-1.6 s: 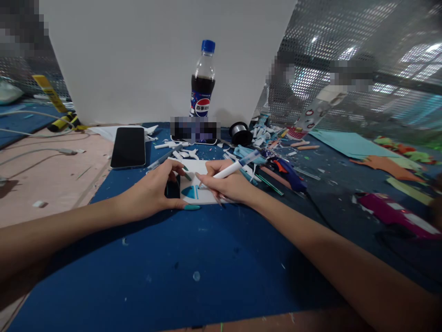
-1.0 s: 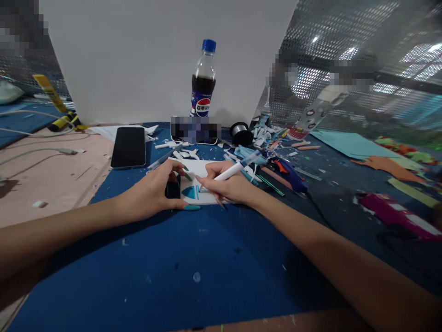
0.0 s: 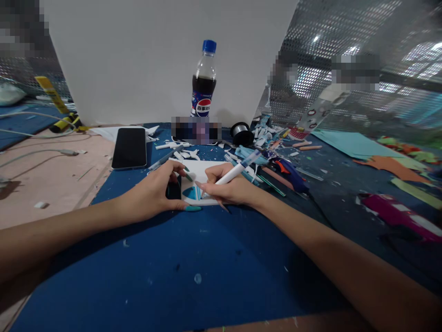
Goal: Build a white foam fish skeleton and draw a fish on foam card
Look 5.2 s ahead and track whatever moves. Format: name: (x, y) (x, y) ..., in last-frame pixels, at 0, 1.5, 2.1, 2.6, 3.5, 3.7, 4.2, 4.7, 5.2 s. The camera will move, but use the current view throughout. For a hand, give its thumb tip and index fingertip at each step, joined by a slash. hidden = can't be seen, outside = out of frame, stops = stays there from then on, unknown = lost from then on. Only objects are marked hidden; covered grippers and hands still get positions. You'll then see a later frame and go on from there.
right hand: (198, 188)/(220, 191) (196, 179)/(217, 183) (196, 175)/(216, 181) stops

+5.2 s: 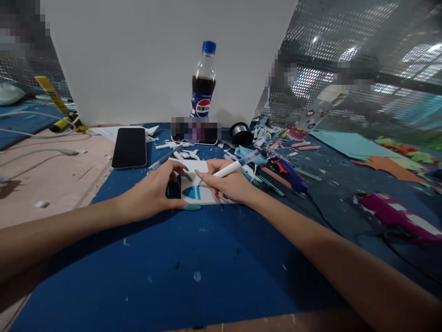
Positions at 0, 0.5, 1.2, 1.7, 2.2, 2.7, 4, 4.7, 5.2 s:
right hand: (196, 174)/(217, 180) (197, 179)/(220, 182) (197, 174)/(219, 180) (197, 174)/(217, 181) (197, 174)/(219, 182) (196, 180)/(219, 184) (197, 188)/(218, 190) stops

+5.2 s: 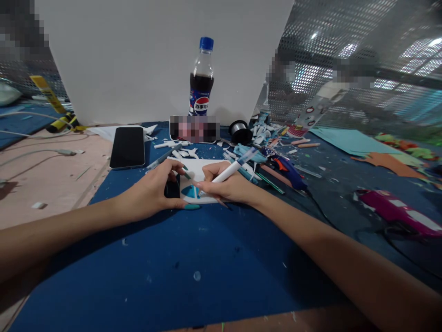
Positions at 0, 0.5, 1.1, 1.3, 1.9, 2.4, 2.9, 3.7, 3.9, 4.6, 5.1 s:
right hand: (194, 185)/(216, 188) (194, 188)/(217, 188) (194, 184)/(217, 187) (194, 188)/(216, 188) (194, 175)/(215, 181) (194, 176)/(216, 181) (194, 174)/(215, 178) (197, 172)/(219, 179) (200, 173)/(224, 178) (196, 177)/(215, 181) (197, 185)/(218, 185)

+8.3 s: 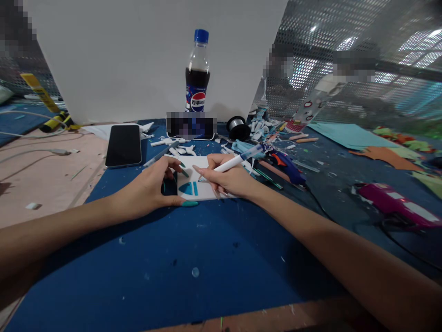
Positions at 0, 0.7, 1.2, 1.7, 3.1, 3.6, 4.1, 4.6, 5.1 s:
right hand: (196, 173)/(217, 176) (195, 172)/(216, 176) (196, 175)/(217, 177) (196, 177)/(218, 178) (196, 181)/(219, 180) (197, 182)/(219, 182) (197, 185)/(219, 183) (196, 185)/(219, 183) (196, 171)/(218, 174)

